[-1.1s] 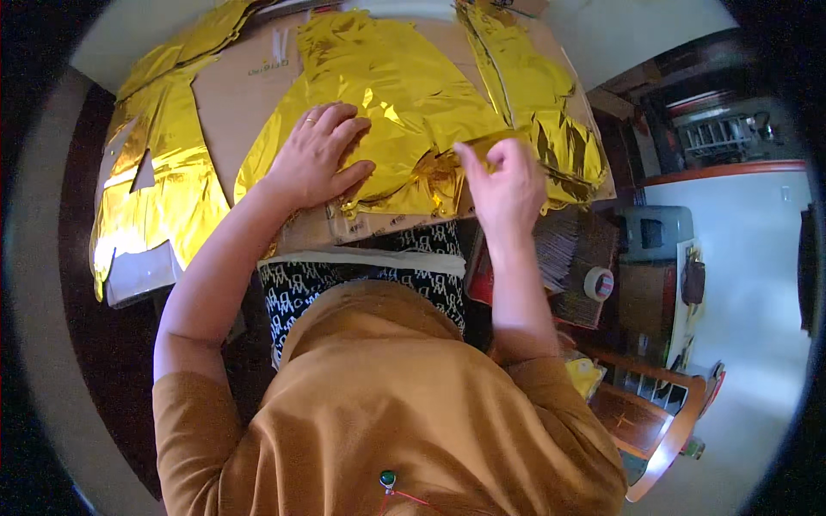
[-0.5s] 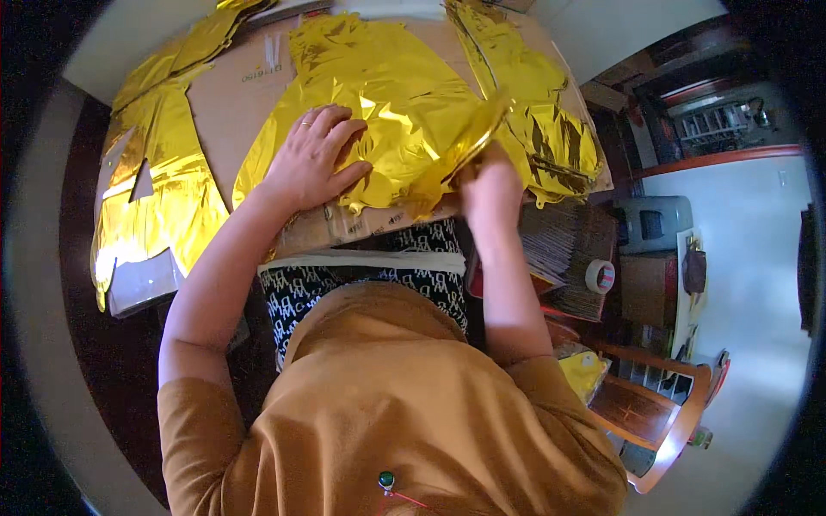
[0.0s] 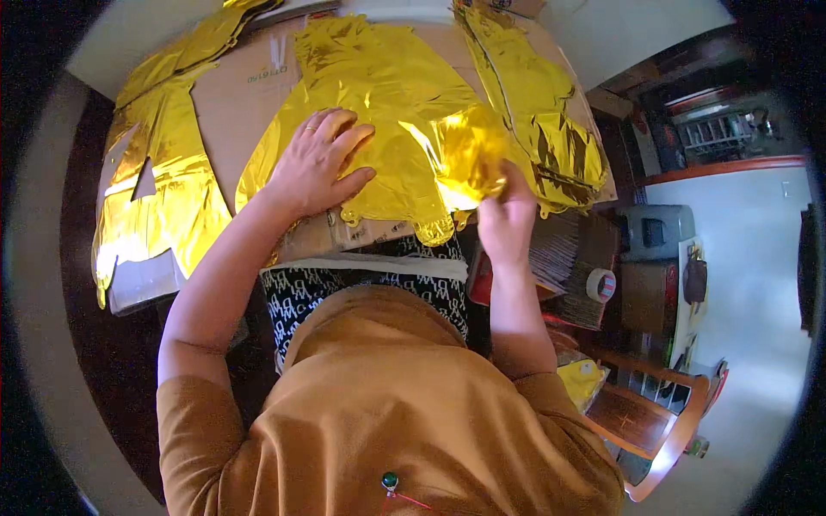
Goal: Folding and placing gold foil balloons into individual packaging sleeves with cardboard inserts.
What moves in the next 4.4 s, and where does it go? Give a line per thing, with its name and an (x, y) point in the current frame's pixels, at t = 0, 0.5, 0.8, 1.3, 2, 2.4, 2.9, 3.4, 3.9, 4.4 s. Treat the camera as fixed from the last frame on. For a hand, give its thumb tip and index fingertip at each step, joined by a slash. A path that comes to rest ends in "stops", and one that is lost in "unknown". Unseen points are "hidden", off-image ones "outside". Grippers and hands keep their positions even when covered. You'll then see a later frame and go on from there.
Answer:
large gold foil balloon: (385, 126) (378, 125) (378, 125) (384, 134) (385, 142) (389, 139) (391, 140) (388, 143) stops
left hand: (365, 170)/(368, 126) (358, 174)/(372, 125) (355, 175)/(372, 126) (360, 187)/(369, 145) (362, 198)/(372, 146) (373, 190)/(377, 141) (385, 184)/(398, 148) (385, 187)/(400, 148) (371, 188)/(399, 146) (377, 162)/(392, 129)
right hand: (476, 183)/(477, 164) (427, 205)/(429, 178) (406, 240)/(432, 146) (471, 215)/(482, 201) (476, 216)/(480, 210) (479, 212)/(483, 208) (482, 210)/(489, 200) (462, 212)/(470, 195) (441, 204)/(439, 175) (422, 213)/(421, 171)

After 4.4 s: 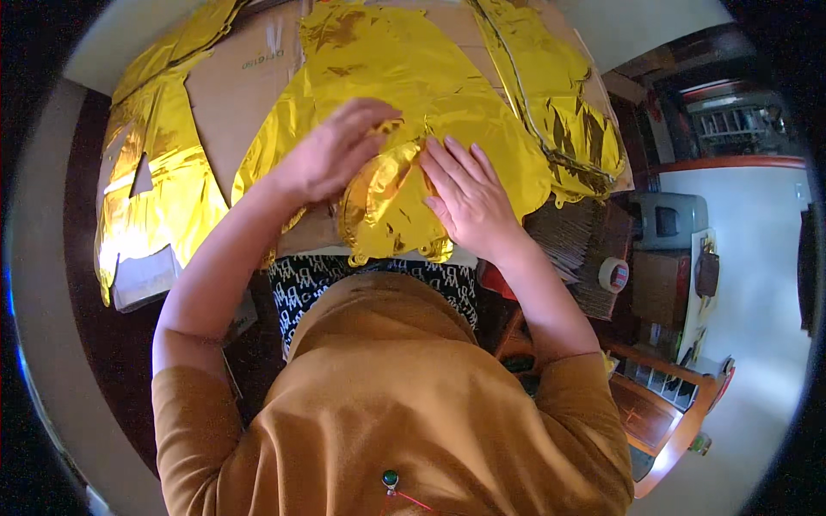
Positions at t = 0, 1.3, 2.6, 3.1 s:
large gold foil balloon: (387, 126) (372, 117) (378, 124) (368, 124)
left hand: (380, 148)/(395, 112) (408, 177)/(430, 144) (371, 110)/(374, 87) (361, 97)/(364, 59)
right hand: (429, 200)/(427, 156) (473, 123)/(478, 110) (418, 92)/(405, 67) (415, 101)/(402, 69)

